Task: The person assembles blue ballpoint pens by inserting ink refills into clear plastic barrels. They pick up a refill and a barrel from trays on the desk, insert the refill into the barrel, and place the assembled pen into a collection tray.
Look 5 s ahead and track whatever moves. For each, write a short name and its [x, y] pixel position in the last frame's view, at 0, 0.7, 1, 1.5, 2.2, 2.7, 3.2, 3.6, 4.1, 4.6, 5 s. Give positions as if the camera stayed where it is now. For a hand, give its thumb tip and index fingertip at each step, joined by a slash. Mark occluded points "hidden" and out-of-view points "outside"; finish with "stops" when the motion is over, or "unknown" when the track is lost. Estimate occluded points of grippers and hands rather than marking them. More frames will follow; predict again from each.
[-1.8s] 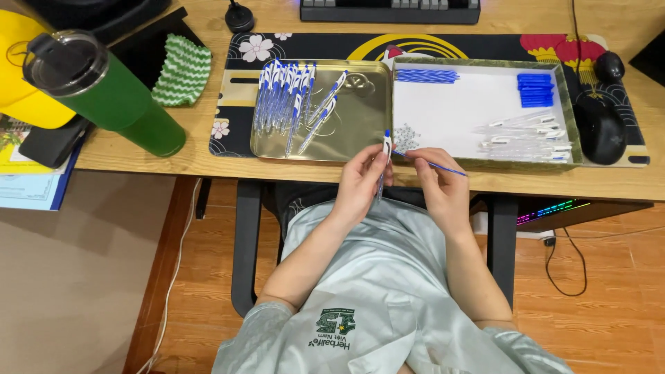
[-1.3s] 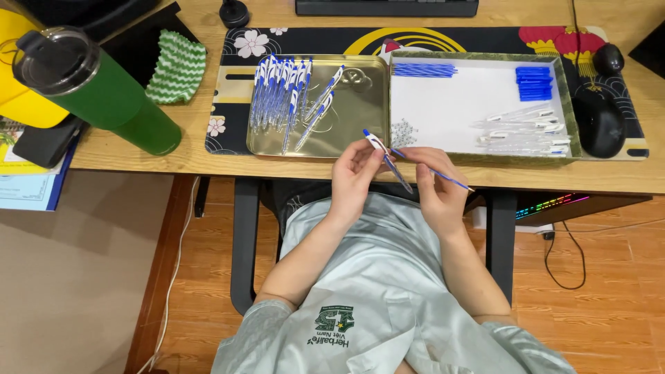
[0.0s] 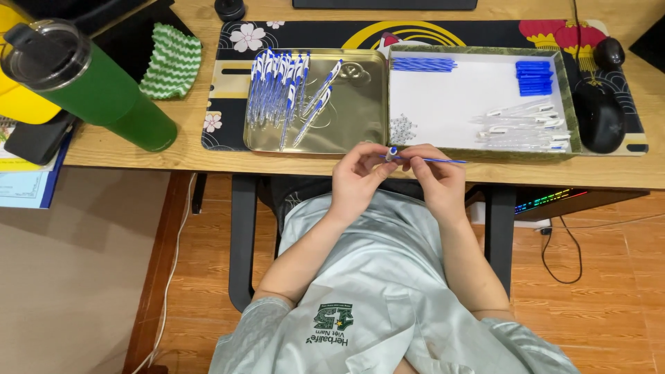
thin blue ink refill: [431, 160] [440, 162] [445, 161] [462, 160] [544, 76] [529, 57] [535, 66] [548, 44] [426, 184] [443, 175] [443, 160]
clear pen barrel with white clip: [390, 158] [390, 163] [392, 167] [397, 167] [397, 160] [399, 156] [401, 158] [399, 158] [389, 163] [390, 150] [415, 140]
blue pen plunger: [393, 151] [406, 153] [408, 156] [423, 153] [517, 71] [534, 63] [532, 65] hidden hidden hidden hidden
left hand: [395, 164]/[386, 148] [400, 168]/[388, 155] [402, 166]/[387, 164] [404, 168]/[400, 159] [404, 167]/[403, 159] [407, 165]/[404, 158] [407, 167]/[405, 161] [403, 166]/[409, 154] [390, 157]/[390, 136] [378, 147]/[369, 122] [398, 158]/[398, 146]
right hand: [413, 157]/[402, 157] [420, 161]/[411, 150] [405, 164]/[410, 153] [424, 153]/[426, 146] [510, 70]/[511, 69] [532, 63]/[538, 57] [532, 70]/[543, 70] [537, 39]/[527, 39] [407, 175]/[411, 181] [412, 172]/[412, 156] [398, 152]/[399, 146]

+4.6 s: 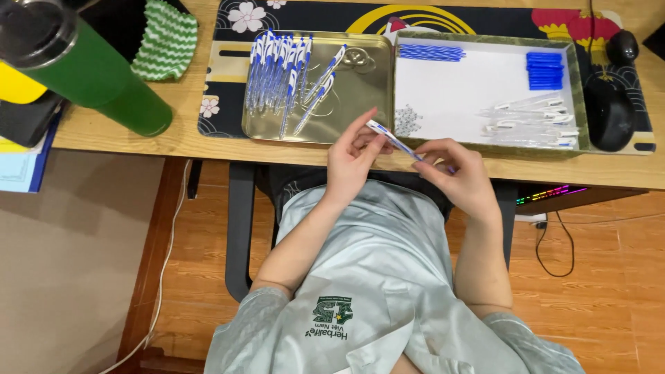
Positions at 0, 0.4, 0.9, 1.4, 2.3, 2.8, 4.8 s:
thin blue ink refill: [449, 168] [450, 153] [548, 94] [470, 110] [414, 86] [415, 83] hidden
clear pen barrel with white clip: [395, 141] [421, 131] [528, 43] [460, 66] [406, 74] [407, 69] hidden
blue ink refill: hidden [403, 141] [410, 126] [406, 124] [413, 120] [410, 116] hidden
left hand: [383, 138]/[374, 110] [402, 150]/[403, 137] [397, 150]/[402, 147] [397, 146]/[400, 141] [401, 147]/[405, 144] [398, 147]/[404, 141] [393, 134]/[397, 118]
right hand: [416, 165]/[418, 148] [403, 143]/[405, 137] [482, 62]/[489, 62] [417, 98]/[415, 96] [407, 103]/[410, 107] [406, 104]/[408, 104] [543, 122]/[545, 127]

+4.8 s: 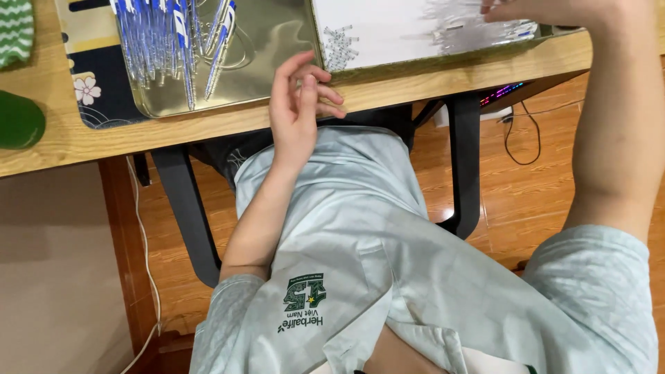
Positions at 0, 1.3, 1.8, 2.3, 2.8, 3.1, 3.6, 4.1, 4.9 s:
thin blue ink refill: hidden [476, 123] [447, 117] [424, 118] [388, 127] [401, 97] [379, 100] [380, 91] [451, 131]
clear pen barrel with white clip: [220, 50] [220, 50] [220, 50] [220, 50] [215, 34] [350, 111] [389, 174] stops
blue pen plunger: hidden hidden hidden hidden [228, 5] [372, 88] hidden hidden hidden
left hand: [311, 79]/[312, 55] [350, 264]/[328, 181] [276, 142]/[242, 60] [264, 78]/[258, 42] [219, 37]/[212, 35] [350, 123]/[348, 109] [366, 161]/[367, 149] [380, 159]/[384, 144] [183, 163]/[181, 151]
right hand: [494, 13]/[498, 19] [435, 118]/[421, 111] [407, 121]/[397, 120] [394, 119]/[387, 120] [369, 131]/[358, 131] [375, 88]/[368, 66] [355, 84]/[341, 95] [352, 82]/[340, 103] [436, 123]/[427, 103]

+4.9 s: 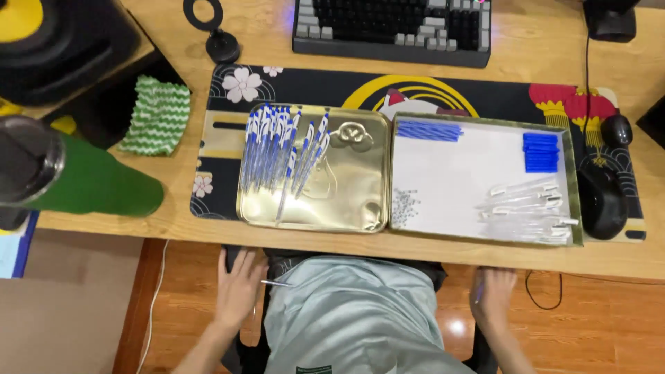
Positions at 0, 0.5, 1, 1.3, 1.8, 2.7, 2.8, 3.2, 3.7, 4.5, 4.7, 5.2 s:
thin blue ink refill: [479, 291] hidden hidden hidden hidden [459, 209] [438, 220] [426, 232] [420, 234] [422, 226] [422, 230] [429, 218]
clear pen barrel with white clip: [276, 283] hidden hidden hidden [389, 224] [368, 185] [381, 194] [387, 192] [383, 195] [381, 195] [380, 193] [385, 201]
blue pen plunger: hidden hidden hidden hidden hidden [369, 162] [375, 172] [369, 167] [369, 171] [361, 171] [360, 168] [390, 195]
left hand: [260, 269]/[261, 259] [258, 243]/[259, 225] [290, 244]/[292, 232] [386, 260]/[393, 258] [402, 239]/[399, 229] [372, 190]/[385, 169] [384, 193]/[393, 169] [389, 193]/[385, 178] [389, 199]/[385, 187] [381, 192]/[379, 183] [379, 193]/[379, 184] [388, 209]/[384, 197]
right hand: [467, 279]/[461, 262] [469, 228]/[465, 220] [475, 214]/[472, 220] [471, 245]/[472, 260] [402, 211]/[384, 202] [441, 201]/[417, 197] [424, 206]/[405, 201] [408, 211]/[398, 201] [401, 211]/[395, 200] [403, 208]/[391, 201] stops

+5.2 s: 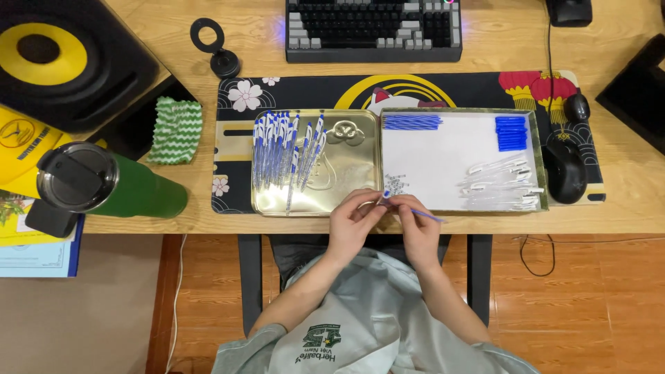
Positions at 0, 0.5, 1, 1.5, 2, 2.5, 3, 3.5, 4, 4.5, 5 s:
thin blue ink refill: [420, 212] [449, 194] [440, 206] [466, 176] [492, 148] [515, 121] [415, 208] [438, 170] [479, 150] [482, 140] [413, 150]
clear pen barrel with white clip: [382, 198] [387, 201] [394, 206] [396, 211] [394, 211] [390, 203] [375, 184] [400, 156] [453, 105] [471, 105] [403, 138]
blue pen plunger: [387, 193] [397, 192] [407, 200] [502, 119] [509, 119] [506, 118] hidden hidden hidden hidden hidden
blue ink refill: hidden hidden hidden hidden hidden hidden hidden [385, 177] [384, 163] [380, 163] [358, 152]
left hand: [385, 205]/[381, 196] [393, 207]/[386, 193] [402, 209]/[390, 206] [405, 218]/[403, 205] [400, 216]/[403, 204] [393, 210]/[394, 196] [353, 178]/[346, 161] [382, 186]/[385, 175] [380, 186]/[383, 178] [374, 184]/[377, 176] [359, 174]/[362, 165]
right hand: [401, 203]/[389, 203] [429, 193]/[414, 178] [403, 204]/[405, 195] [490, 124]/[491, 114] [504, 121]/[509, 117] [497, 122]/[500, 117] [390, 201]/[380, 184] [395, 164]/[394, 161] [446, 128]/[440, 124] [428, 129]/[430, 121] [407, 159]/[408, 152]

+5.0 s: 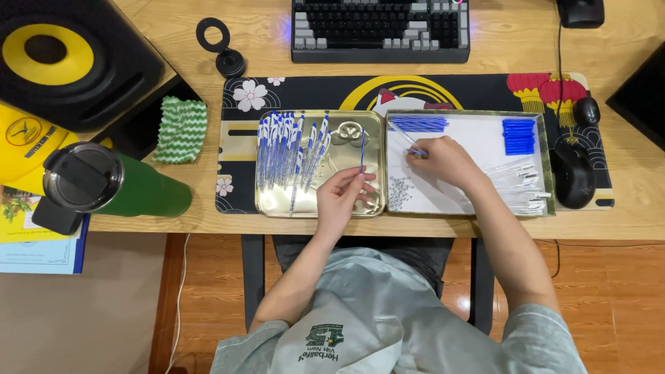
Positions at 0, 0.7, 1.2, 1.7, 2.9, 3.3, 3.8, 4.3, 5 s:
thin blue ink refill: [418, 153] [407, 177] [426, 136] [422, 130] hidden [540, 143] [528, 177] [534, 165] [441, 173]
clear pen barrel with white clip: [408, 140] [405, 160] [416, 124] [407, 111] [494, 137] [519, 156] [507, 166] hidden hidden
blue ink refill: [363, 156] [382, 174] [412, 134] [408, 129] [418, 139] stops
left hand: [363, 177]/[366, 168] [392, 187]/[393, 179] [358, 180]/[363, 168] [358, 178]/[364, 168] [360, 184]/[368, 175] [364, 184]/[371, 175] [361, 182]/[369, 173] [327, 165]/[321, 153] [376, 180]/[382, 166]
right hand: [412, 162]/[413, 155] [389, 179]/[385, 172] [432, 141]/[427, 133] [426, 132]/[422, 123] [500, 152]/[502, 143] [521, 162]/[520, 158] [520, 197]/[518, 197] [519, 181]/[521, 172] [434, 167]/[419, 175]

